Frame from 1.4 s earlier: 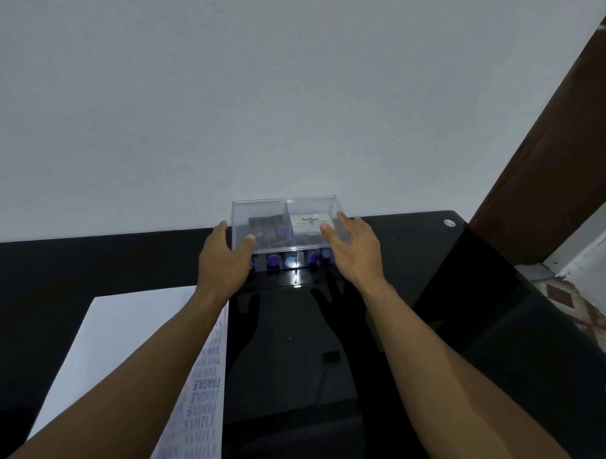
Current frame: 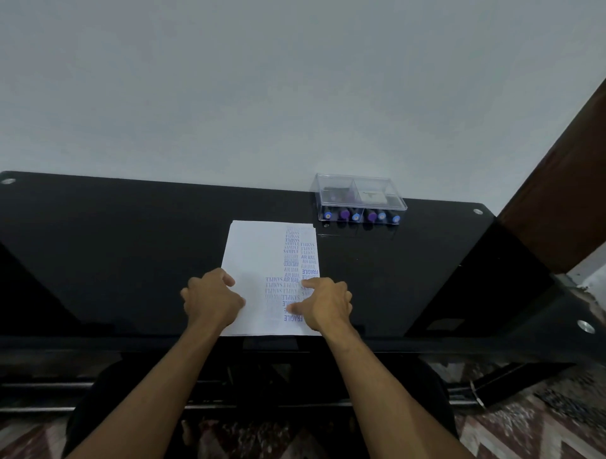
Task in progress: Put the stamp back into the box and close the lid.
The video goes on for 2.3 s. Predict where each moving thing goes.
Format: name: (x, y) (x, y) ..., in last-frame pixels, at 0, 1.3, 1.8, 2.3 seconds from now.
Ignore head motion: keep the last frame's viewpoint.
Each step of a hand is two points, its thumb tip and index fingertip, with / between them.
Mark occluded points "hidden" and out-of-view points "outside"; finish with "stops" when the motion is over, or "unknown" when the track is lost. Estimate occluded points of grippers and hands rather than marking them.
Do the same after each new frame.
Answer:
stack of white paper with blue stamp marks: (272, 276) (269, 264) (275, 228) (275, 224)
left hand: (241, 303)/(232, 285) (239, 279)/(234, 258) (246, 237)/(239, 225) (250, 229)/(239, 213)
right hand: (287, 306)/(306, 280) (288, 289)/(301, 270) (286, 245)/(303, 231) (294, 234)/(306, 223)

